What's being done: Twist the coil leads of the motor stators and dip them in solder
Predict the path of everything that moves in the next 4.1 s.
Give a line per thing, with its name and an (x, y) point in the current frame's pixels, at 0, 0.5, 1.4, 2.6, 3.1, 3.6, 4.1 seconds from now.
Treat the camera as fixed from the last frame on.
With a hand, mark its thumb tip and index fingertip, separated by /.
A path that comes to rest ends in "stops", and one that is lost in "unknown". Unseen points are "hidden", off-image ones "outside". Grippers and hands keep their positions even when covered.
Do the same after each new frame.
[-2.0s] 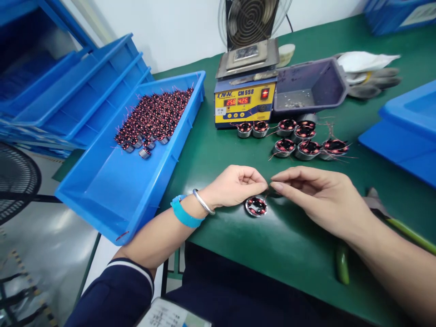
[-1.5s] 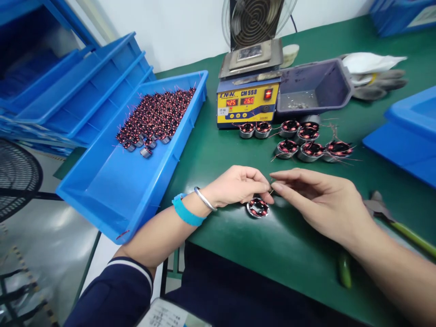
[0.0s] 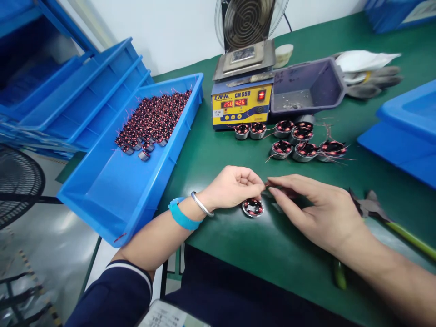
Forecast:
copper-wound motor stator: (253, 207) (253, 208) (252, 209) (249, 213) stops
left hand: (267, 189)/(261, 190) (278, 189)/(262, 189) (276, 189)/(261, 191) (262, 197)/(259, 198) stops
right hand: (273, 187)/(263, 185) (270, 190)/(261, 195) (269, 190)/(263, 194) (268, 196)/(265, 197) (259, 192)/(268, 205) (272, 198)/(265, 197) (267, 200)/(265, 199)

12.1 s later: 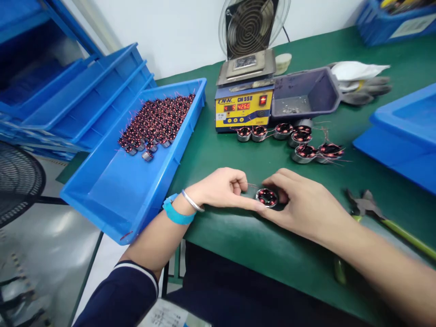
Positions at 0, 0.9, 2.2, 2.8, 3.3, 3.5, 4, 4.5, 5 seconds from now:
copper-wound motor stator: (266, 198) (255, 201) (248, 196) (246, 200) stops
left hand: (270, 209)/(244, 195) (269, 212)/(253, 199) (255, 177)/(251, 176) (254, 177)/(252, 180) (258, 182)/(256, 184) (259, 180)/(255, 182) (262, 185)/(257, 186) (259, 184)/(256, 184) (265, 184)/(257, 185)
right hand: (250, 198)/(264, 191) (258, 180)/(262, 188) (255, 181)/(252, 167) (257, 179)/(254, 178) (253, 177)/(257, 177) (257, 177)/(264, 173) (260, 180)/(261, 188) (266, 179)/(262, 180) (268, 176)/(267, 182)

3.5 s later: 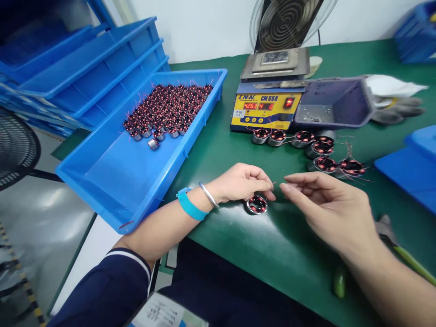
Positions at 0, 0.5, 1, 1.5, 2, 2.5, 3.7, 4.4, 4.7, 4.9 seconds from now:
left hand: (274, 187)/(271, 189) (278, 193)/(272, 193) (273, 191)/(272, 191) (282, 192)/(272, 192) (273, 190)/(272, 192) (273, 190)/(271, 191) (271, 196)/(270, 196) (272, 197)/(268, 198) (268, 195)/(268, 196) (269, 194)/(268, 195)
right hand: (278, 184)/(282, 181) (279, 187)/(277, 196) (286, 188)/(280, 188) (288, 185)/(285, 191) (281, 193)/(274, 196) (281, 192)/(275, 192) (272, 195)/(273, 198) (270, 196)/(272, 204) (281, 197)/(274, 198) (286, 198)/(272, 199)

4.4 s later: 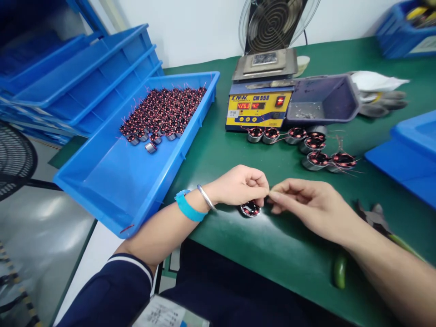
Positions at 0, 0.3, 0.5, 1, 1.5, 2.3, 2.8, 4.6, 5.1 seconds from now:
copper-wound motor stator: (250, 208) (249, 206) (249, 206) (249, 208) (248, 209) (252, 198) (305, 41) hidden (282, 31)
left hand: (269, 193)/(265, 195) (265, 191)/(264, 192) (266, 191)/(264, 192) (266, 194)/(264, 194) (269, 196)/(265, 196) (237, 139)/(234, 149) (267, 175)/(256, 161) (266, 182)/(259, 166) (266, 183)/(259, 166)
right hand: (266, 192)/(269, 200) (277, 193)/(270, 194) (281, 193)/(269, 195) (268, 195)/(268, 195) (278, 178)/(285, 192) (250, 205)/(250, 193) (293, 33)/(299, 43) unknown

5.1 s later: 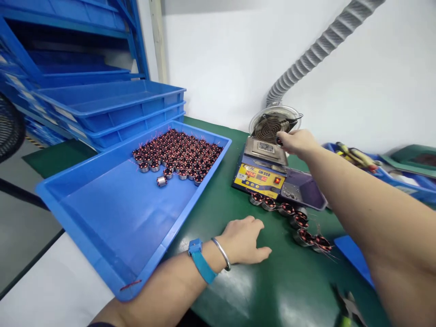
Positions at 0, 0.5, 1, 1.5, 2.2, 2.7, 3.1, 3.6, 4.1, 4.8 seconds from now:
copper-wound motor stator: (281, 138) (346, 149) outside hidden hidden hidden hidden hidden hidden hidden
copper-wound motor stator: (304, 238) (304, 238) (304, 238) (304, 238) (262, 260) (262, 271) (260, 277) (261, 277) (259, 275) (261, 282)
left hand: (270, 251)/(261, 230) (270, 250)/(262, 231) (269, 247)/(263, 235) (268, 249)/(262, 229) (276, 276)/(273, 261) (285, 298)/(262, 264) (270, 262)/(269, 254) (275, 266)/(276, 262) (275, 264)/(275, 262) (279, 273)/(278, 268)
right hand: (276, 133)/(279, 136) (350, 137)/(339, 149) outside outside (273, 276)/(266, 255) (320, 272)/(309, 278) (278, 268)/(266, 241) (282, 265)/(280, 242) (282, 266)/(274, 250) (282, 263)/(276, 258)

